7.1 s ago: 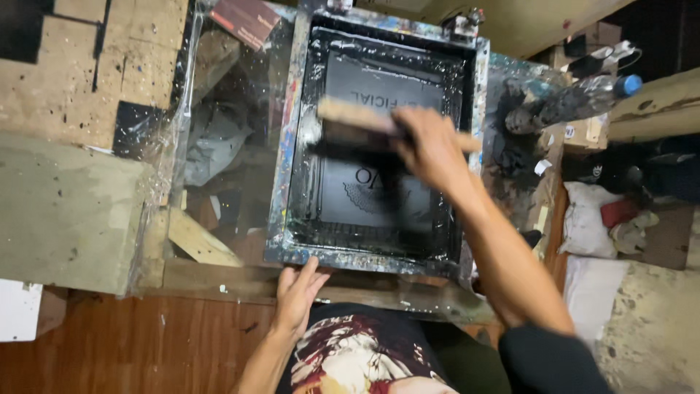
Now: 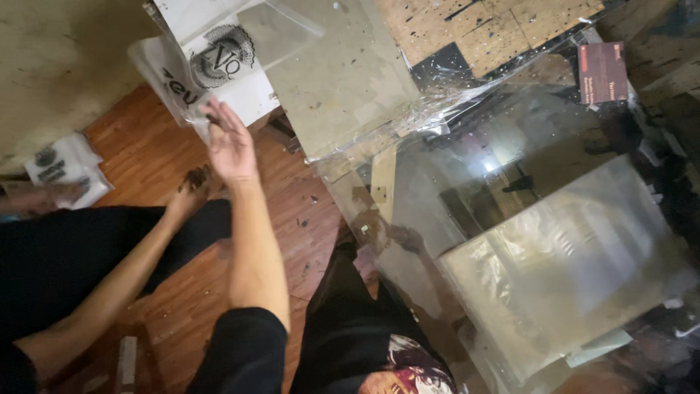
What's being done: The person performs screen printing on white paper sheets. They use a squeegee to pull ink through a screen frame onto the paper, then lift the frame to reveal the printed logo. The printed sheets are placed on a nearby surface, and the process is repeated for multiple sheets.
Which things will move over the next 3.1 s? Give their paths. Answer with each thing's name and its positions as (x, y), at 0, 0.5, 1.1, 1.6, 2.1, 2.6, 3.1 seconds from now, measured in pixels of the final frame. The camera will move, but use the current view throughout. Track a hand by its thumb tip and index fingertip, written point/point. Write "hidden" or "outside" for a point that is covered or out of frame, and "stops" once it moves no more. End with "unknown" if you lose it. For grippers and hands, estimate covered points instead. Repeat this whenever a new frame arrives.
wooden squeegee: hidden hidden outside outside outside (584, 341) (569, 324)
paint-stained screen printing frame: hidden hidden outside (644, 282) (636, 275) stops
clear plastic bag printed with logo: (217, 68) (244, 64) hidden hidden hidden hidden hidden
left hand: (212, 134)/(207, 139) (238, 153)/(278, 137) (563, 334)/(554, 275) (474, 326)/(460, 322) (467, 315)/(450, 312) (457, 304)/(442, 299) (450, 300)/(433, 286)

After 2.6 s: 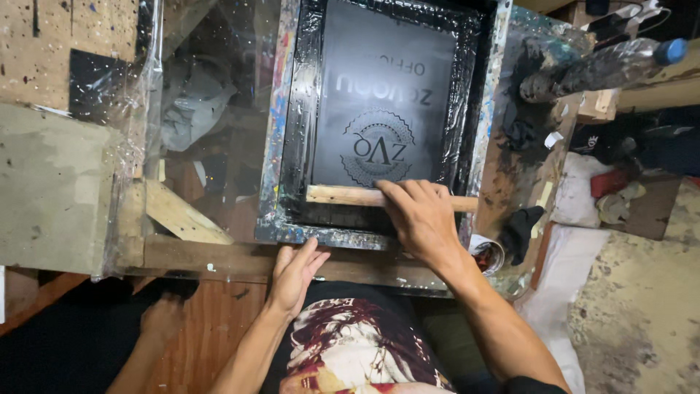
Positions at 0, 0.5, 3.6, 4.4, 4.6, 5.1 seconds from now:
wooden squeegee: (390, 200) (386, 187) hidden hidden hidden (574, 117)
paint-stained screen printing frame: (383, 109) (383, 109) hidden (455, 52) (455, 48) (420, 93)
clear plastic bag printed with logo: hidden hidden (374, 156) (350, 159) (289, 170) (202, 179)
left hand: (313, 250)/(306, 254) (315, 246)/(305, 242) (304, 226)/(295, 216) (250, 211)/(251, 203) (175, 208)/(170, 209) unknown
right hand: (384, 208)/(381, 195) (382, 205)/(377, 178) unknown

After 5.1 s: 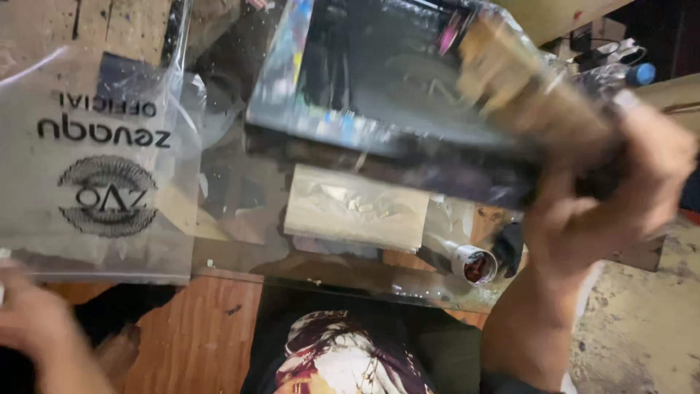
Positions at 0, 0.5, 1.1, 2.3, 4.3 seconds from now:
wooden squeegee: (541, 98) (445, 112) (404, 62) (401, 52) hidden
paint-stained screen printing frame: (416, 93) (388, 107) (380, 117) (381, 110) hidden
clear plastic bag printed with logo: (214, 170) (105, 173) (105, 173) hidden hidden
clear plastic bag printed with logo: (357, 206) hidden hidden hidden (299, 155)
right hand: (583, 133)/(624, 119) (447, 130)/(452, 108) (407, 85)/(399, 57) (396, 85)/(395, 39) unknown

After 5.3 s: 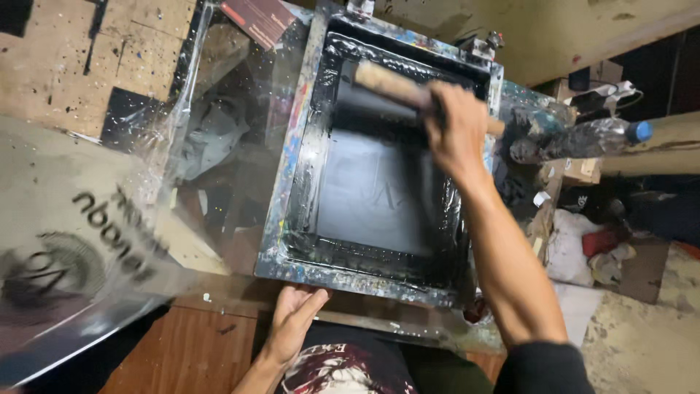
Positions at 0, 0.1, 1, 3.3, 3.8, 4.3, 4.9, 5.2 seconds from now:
wooden squeegee: (427, 101) (424, 66) (382, 251) hidden hidden hidden (439, 216) (426, 95)
clear plastic bag printed with logo: hidden hidden hidden (367, 200) (363, 200) (110, 184) (103, 196) (103, 196)
left hand: (324, 298)/(296, 310) (325, 295)/(302, 310) (317, 285)/(308, 281) (300, 252)/(304, 250) (287, 240)/(281, 222) outside (321, 308)/(292, 311) (316, 290)/(295, 299)
right hand: (428, 121)/(428, 99) (421, 90)/(422, 65) (383, 263)/(378, 238) unknown

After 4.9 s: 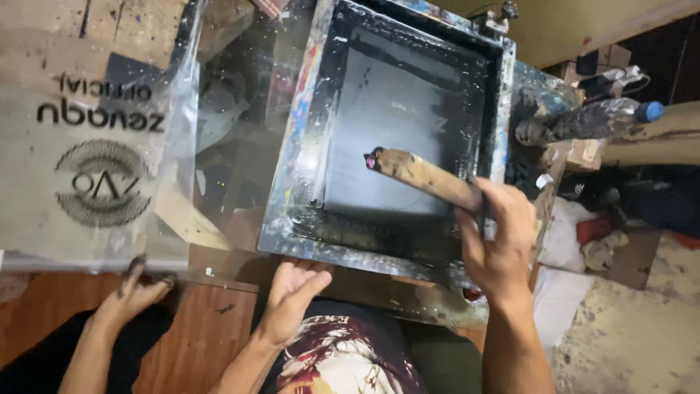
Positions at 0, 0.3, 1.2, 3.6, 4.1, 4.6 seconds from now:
wooden squeegee: (448, 188) (436, 66) (389, 216) hidden hidden (584, 83)
paint-stained screen printing frame: (396, 137) (387, 134) (387, 135) hidden hidden (436, 115)
clear plastic bag printed with logo: hidden hidden hidden (374, 166) (360, 164) (113, 181)
left hand: (325, 282)/(296, 286) (319, 266)/(298, 274) (315, 258)/(305, 259) (307, 223)/(307, 223) (255, 193)/(258, 187) outside
right hand: (466, 216)/(478, 188) (434, 90)/(440, 62) (387, 229)/(383, 206) unknown

